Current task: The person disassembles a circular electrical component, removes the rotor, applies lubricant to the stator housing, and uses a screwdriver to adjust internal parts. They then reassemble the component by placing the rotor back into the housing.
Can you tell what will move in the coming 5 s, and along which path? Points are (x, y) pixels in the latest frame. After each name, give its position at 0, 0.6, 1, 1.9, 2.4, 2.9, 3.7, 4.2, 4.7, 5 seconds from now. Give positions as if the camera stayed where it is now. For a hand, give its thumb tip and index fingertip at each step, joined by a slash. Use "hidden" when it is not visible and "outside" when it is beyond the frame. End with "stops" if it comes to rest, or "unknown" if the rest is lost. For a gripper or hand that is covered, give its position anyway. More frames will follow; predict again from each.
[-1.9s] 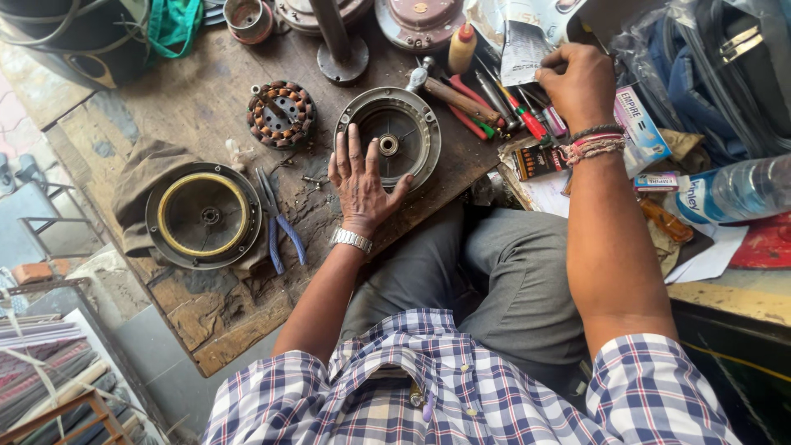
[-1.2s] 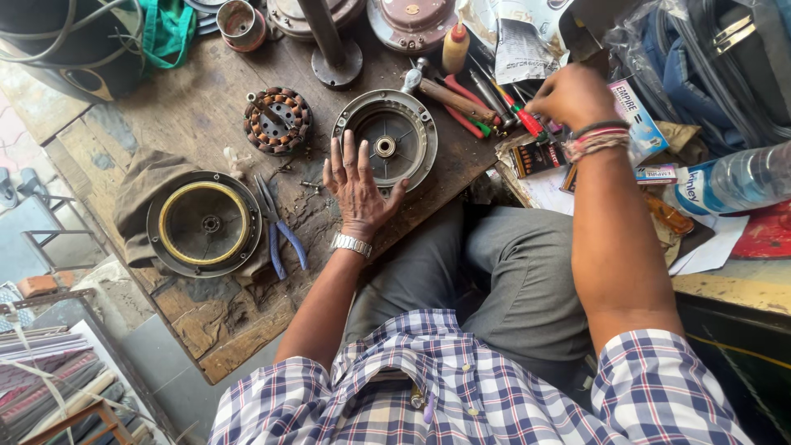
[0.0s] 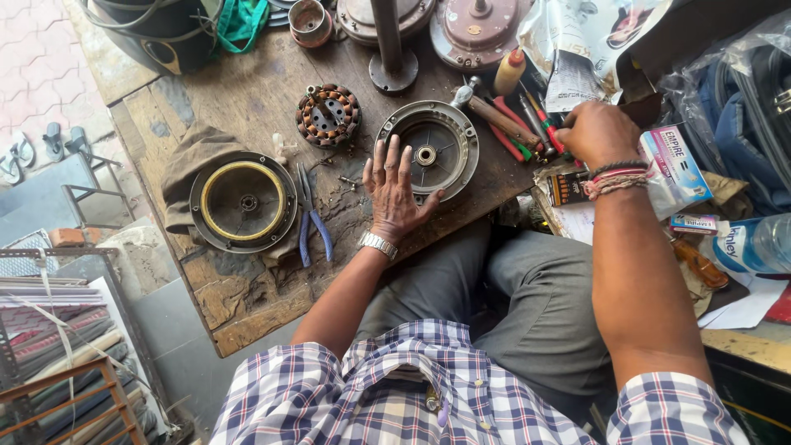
wooden-handled hammer: (493, 116) (487, 118) (468, 126) stops
crumpled white printed wrapper and newspaper: (578, 52) (578, 52) (578, 52) (578, 52) (585, 71) (578, 65) (602, 53) (594, 65) (592, 87) (592, 87)
small clear plastic bag: (655, 192) (655, 192) (655, 192) (655, 192) (655, 192) (655, 192) (655, 192) (643, 191) (632, 191) (624, 185)
red and green tester screwdriver: (546, 126) (520, 131) stops
right hand: (557, 138)/(566, 127) (511, 163)/(523, 143) (517, 160)/(518, 139) (527, 168)/(542, 155) (591, 111)/(599, 86) (611, 101)/(609, 92) (599, 62)/(615, 60) (611, 70)/(625, 60) (641, 157)/(647, 151) (634, 178)/(642, 183)

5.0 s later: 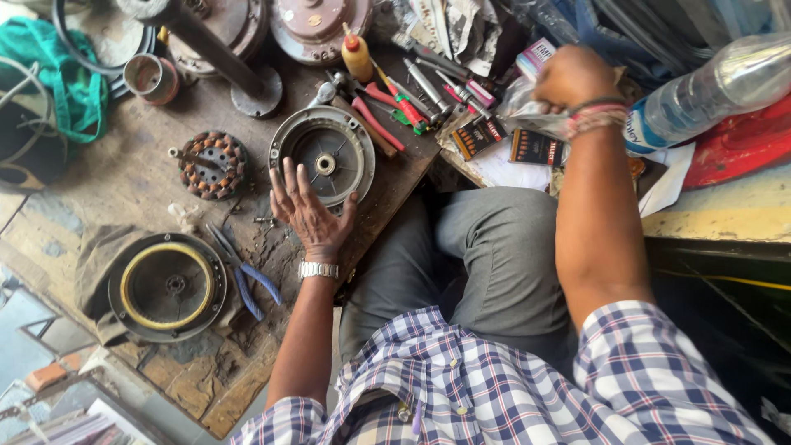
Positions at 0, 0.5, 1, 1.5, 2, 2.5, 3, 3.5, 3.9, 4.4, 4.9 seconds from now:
dark motor cover with yellow ring: (167, 287) (167, 287) (167, 287) (167, 287) (167, 287) (167, 287) (186, 271) (187, 275) stops
brown rag: (103, 256) (103, 256) (103, 256) (103, 256) (103, 256) (103, 256) (122, 245) (126, 246) (127, 248) (119, 254) (119, 256)
small clear plastic bag: (525, 104) (580, 113) (561, 107) (543, 102) stops
left hand: (351, 189)/(299, 164) (351, 190)/(299, 165) (352, 188)/(298, 163) (350, 186)/(289, 163) (354, 185)/(294, 160) (164, 245)/(104, 257) (114, 267)/(125, 271) (113, 272)/(109, 266) (112, 270)/(118, 269) (121, 261)/(125, 268) (133, 272)/(135, 273)
right hand: (532, 93)/(542, 94) (570, 80)/(573, 81) (495, 94)/(507, 64) (385, 136)/(363, 109) (401, 142)/(370, 104) (361, 181)/(341, 173) (367, 186)/(346, 174) (375, 195)/(361, 188) (383, 192)/(374, 187) (385, 189)/(379, 184) (386, 187)/(381, 183)

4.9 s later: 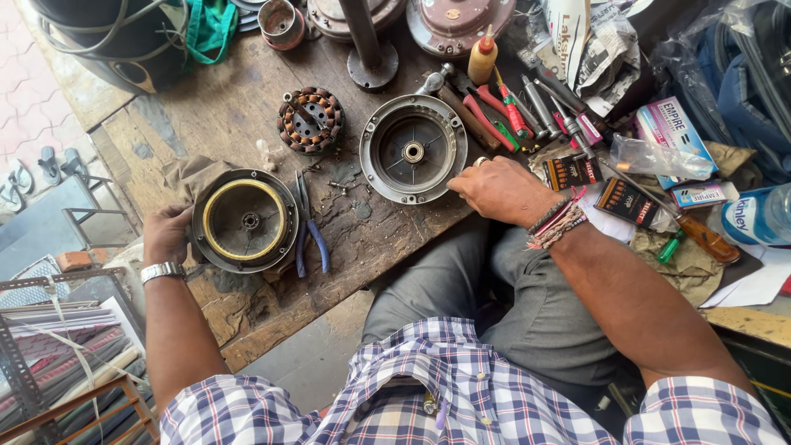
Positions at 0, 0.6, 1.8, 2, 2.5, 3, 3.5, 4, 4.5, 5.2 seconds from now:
grey round motor housing: (413, 148) (413, 148) (315, 164) (311, 166) (366, 176) (420, 174) stops
wooden-handled hammer: (460, 109) (460, 109) (443, 123) (425, 153) (451, 120) (455, 120) (455, 120) (455, 120) (455, 120) (447, 112)
red and green tester screwdriver: (512, 109) (512, 109) (512, 109) (512, 109) (512, 109) (512, 109) (540, 85) (550, 96) stops
left hand: (198, 198)/(199, 199) (237, 190)/(238, 180) (278, 213)/(275, 202) (274, 216)/(271, 206) (327, 222)/(325, 212) (383, 212)/(372, 197) (415, 234)/(370, 199) (419, 231)/(377, 194) (420, 229)/(368, 189) (421, 234)/(375, 192)
right hand: (466, 194)/(462, 189) (486, 151)/(498, 136) (465, 148)/(472, 141) (440, 188)/(427, 152) (470, 150)/(453, 141) (510, 131)/(512, 114) (553, 111)/(545, 101) (477, 129)/(487, 113) (463, 148)/(472, 133) (475, 165)/(485, 150)

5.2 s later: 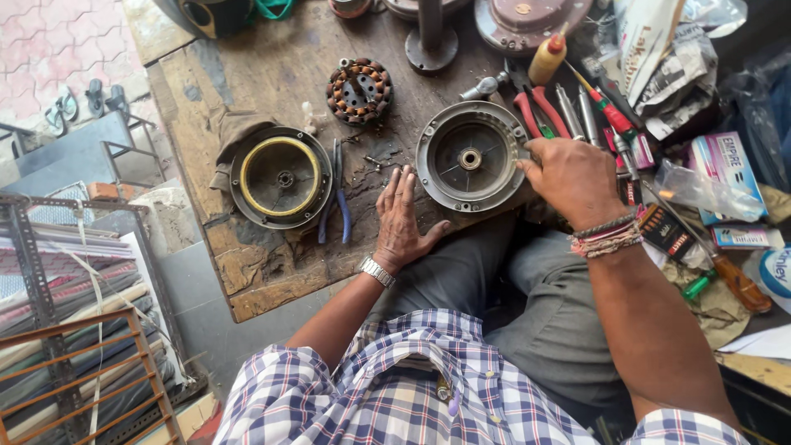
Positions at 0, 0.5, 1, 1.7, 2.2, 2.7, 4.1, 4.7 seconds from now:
crumpled white printed wrapper and newspaper: (664, 64) (664, 64) (664, 64) (664, 64) (664, 64) (664, 64) (664, 64) (684, 59)
red and green tester screwdriver: (608, 109) (608, 109) (608, 109) (596, 97) (606, 110) (604, 108) (563, 124) (563, 124)
left hand: (446, 224)/(410, 173) (443, 221)/(417, 173) (454, 220)/(439, 174) stops
right hand: (517, 163)/(530, 150) (532, 163)/(545, 147) (531, 163)/(544, 148) (591, 130)/(602, 121) (636, 121)/(643, 110) (612, 133)/(626, 119) (614, 125)/(632, 115) (636, 99)/(659, 100)

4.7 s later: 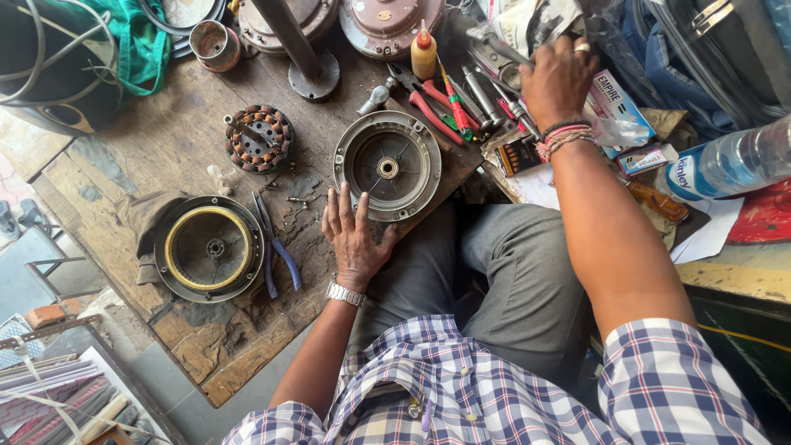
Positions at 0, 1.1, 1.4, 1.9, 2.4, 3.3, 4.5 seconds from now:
crumpled white printed wrapper and newspaper: (534, 22) (527, 54) stops
small green screwdriver: hidden hidden hidden hidden (618, 218) (414, 165) (411, 179)
left hand: (393, 226)/(364, 191) (391, 227)/(363, 192) (389, 229)/(361, 194) (386, 231)/(359, 196) (389, 230)/(360, 196) (361, 172)/(334, 158) (360, 170)/(339, 152)
right hand: (516, 64)/(535, 59) (553, 44)/(562, 36) (579, 62)/(585, 54) (644, 177)/(678, 164) (608, 220)/(630, 214) (411, 174)/(412, 160) (407, 183)/(420, 182)

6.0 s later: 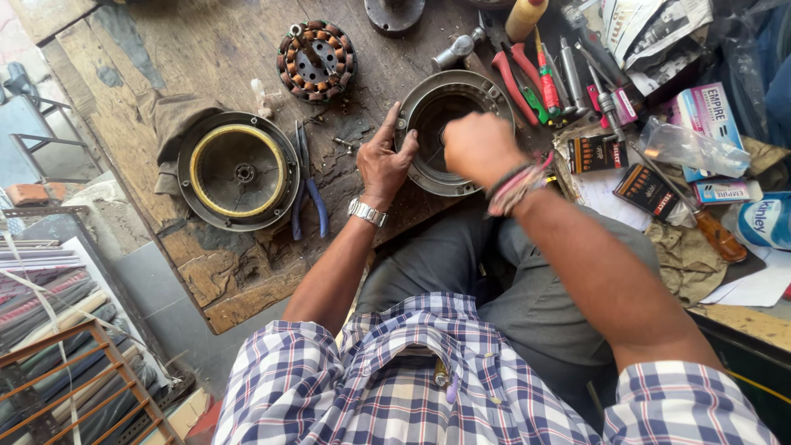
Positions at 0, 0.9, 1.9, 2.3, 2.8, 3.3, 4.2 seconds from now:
small green screwdriver: hidden (470, 156) hidden hidden hidden hidden (462, 137)
right hand: (458, 146)/(460, 148) (464, 162)/(466, 149) (437, 161)/(448, 143) (456, 145)/(453, 134) (447, 150)/(451, 142) (456, 143)/(455, 130) (454, 144)/(463, 133)

